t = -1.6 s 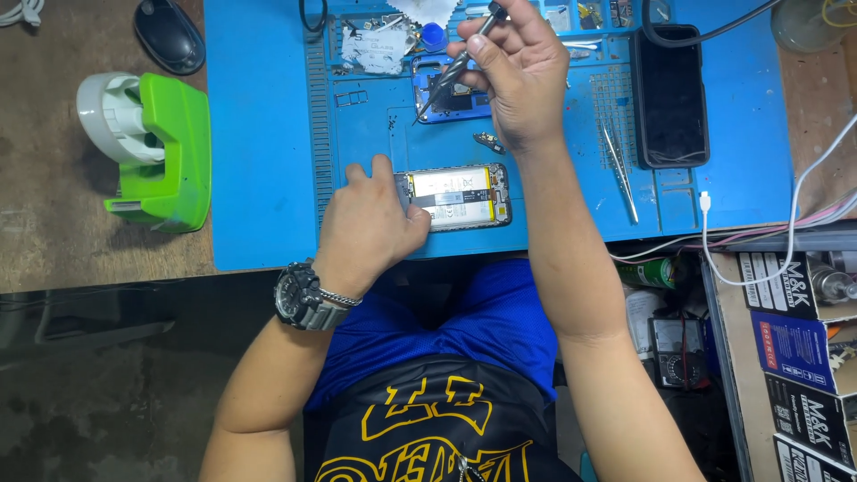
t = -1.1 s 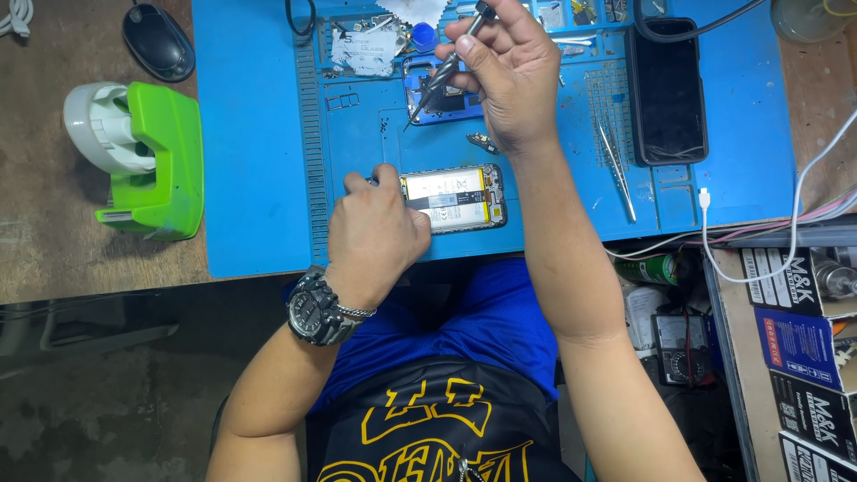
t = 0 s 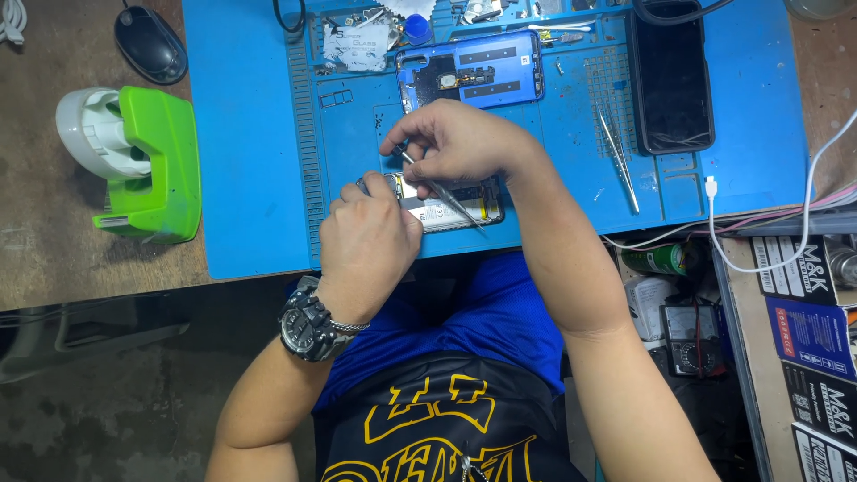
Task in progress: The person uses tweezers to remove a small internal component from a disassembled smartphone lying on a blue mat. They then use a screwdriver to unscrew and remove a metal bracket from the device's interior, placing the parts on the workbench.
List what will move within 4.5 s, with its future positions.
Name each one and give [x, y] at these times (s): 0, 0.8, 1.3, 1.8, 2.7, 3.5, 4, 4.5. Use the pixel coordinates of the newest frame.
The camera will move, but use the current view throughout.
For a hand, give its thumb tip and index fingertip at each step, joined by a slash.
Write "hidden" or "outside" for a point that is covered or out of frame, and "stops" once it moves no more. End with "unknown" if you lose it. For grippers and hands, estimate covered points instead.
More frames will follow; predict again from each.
silver precision screwdriver: [441, 190] [418, 189] [414, 188] [412, 150] [411, 161] [675, 184] [614, 121] [604, 148]
metal tweezers: [619, 161] [619, 161] [619, 161] [619, 161] [619, 161] [619, 161] [619, 161] [581, 157]
left hand: [400, 212]/[366, 185] [399, 212]/[364, 174] [395, 256]/[369, 180] [389, 257]/[372, 182] [390, 237]/[375, 176] [386, 249]/[382, 177] [380, 234]/[384, 177] [380, 236]/[370, 194]
right hand: [415, 179]/[386, 157] [393, 176]/[374, 154] [390, 174]/[373, 151] [396, 162]/[379, 147] [406, 189]/[383, 162] [671, 106]/[682, 86] [615, 113]/[620, 75] [633, 170]/[636, 169]

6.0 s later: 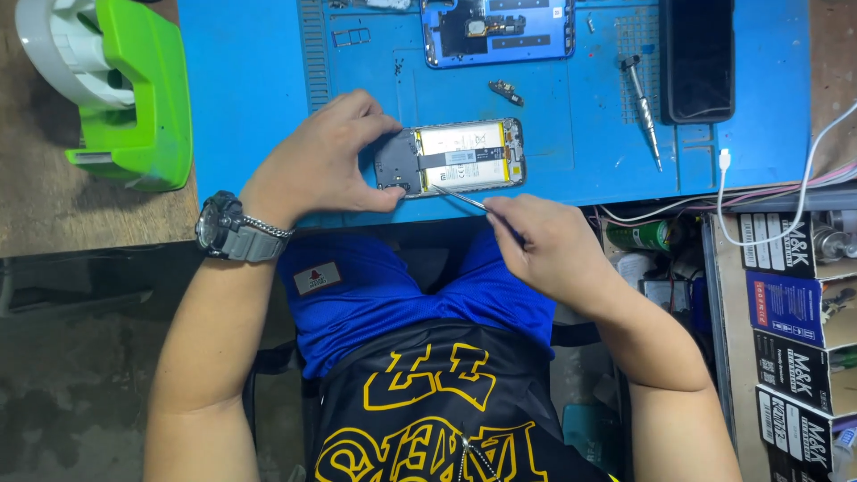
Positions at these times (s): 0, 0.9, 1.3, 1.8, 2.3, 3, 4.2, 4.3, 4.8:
metal tweezers: [475, 204] [458, 203] [453, 212] [486, 211] [564, 102] [548, 128] [501, 164] [529, 156] [603, 94]
black motherboard cover plate: [398, 162] [398, 162] [398, 162] [398, 162] [398, 162] [398, 162] [395, 155] [388, 147] [380, 96]
left hand: [404, 200]/[395, 132] [398, 194]/[400, 131] [400, 196]/[401, 129] [394, 208]/[401, 125] [394, 205]/[396, 128] [394, 202]/[399, 129] [390, 193]/[399, 120] [385, 188]/[394, 112] [340, 103]/[406, 75]
right hand: [490, 219]/[480, 210] [478, 219]/[478, 221] [468, 236]/[466, 216] [492, 229]/[489, 216] [525, 121]/[518, 107] [511, 143]/[502, 134] [479, 186]/[466, 173] [488, 177]/[479, 159] [499, 133]/[502, 117]

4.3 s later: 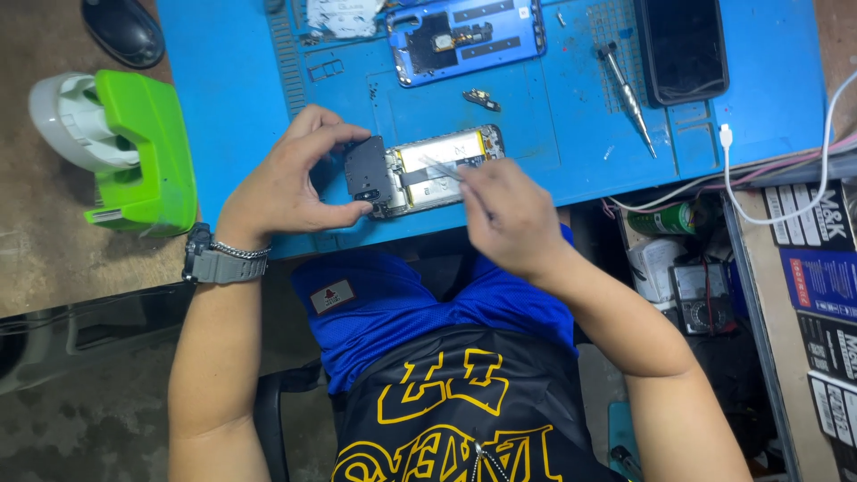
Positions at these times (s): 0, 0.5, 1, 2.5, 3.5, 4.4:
metal tweezers: [458, 177] [490, 114] [453, 104] [550, 108] [466, 181] [433, 185]
black motherboard cover plate: [367, 170] [347, 126] [383, 162] [328, 112] stops
left hand: [367, 210]/[367, 137] [304, 140]/[368, 104] [346, 176]/[394, 141] [325, 152]/[307, 80] [395, 225]/[384, 172] [393, 223]/[384, 175]
right hand: [465, 187]/[455, 171] [470, 144]/[473, 127] [417, 137]/[415, 139] [527, 134]/[526, 138] [491, 192]/[480, 174] [457, 191]/[450, 184]

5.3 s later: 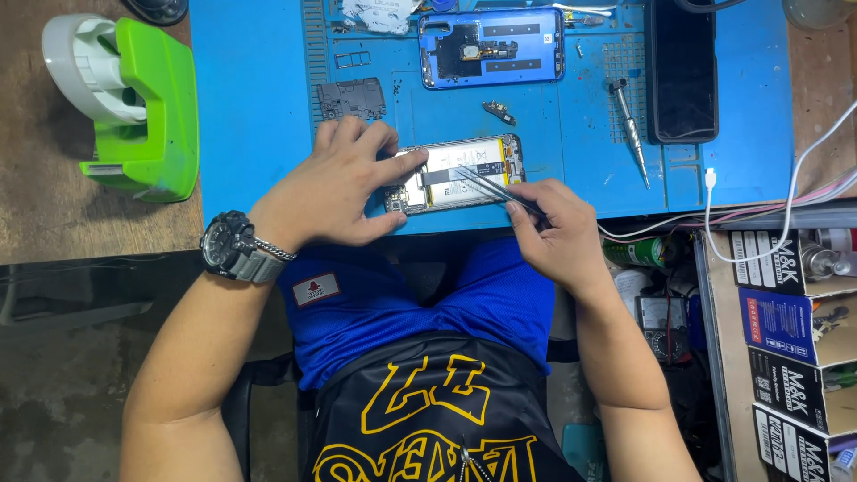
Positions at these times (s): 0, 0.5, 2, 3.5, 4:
metal tweezers: [501, 191] [577, 159] [591, 168] stops
opened smartphone with exposed battery: [454, 175] [454, 175] [451, 174] [285, 139] [269, 145]
left hand: [402, 222]/[422, 160] [406, 219]/[409, 177] [402, 219]/[402, 161] [223, 88]/[227, 36] [246, 55]/[244, 69]
right hand: [513, 202]/[505, 189] [582, 170]/[583, 161] [477, 209]/[483, 155] [306, 229]/[312, 182] [277, 224]/[290, 184]

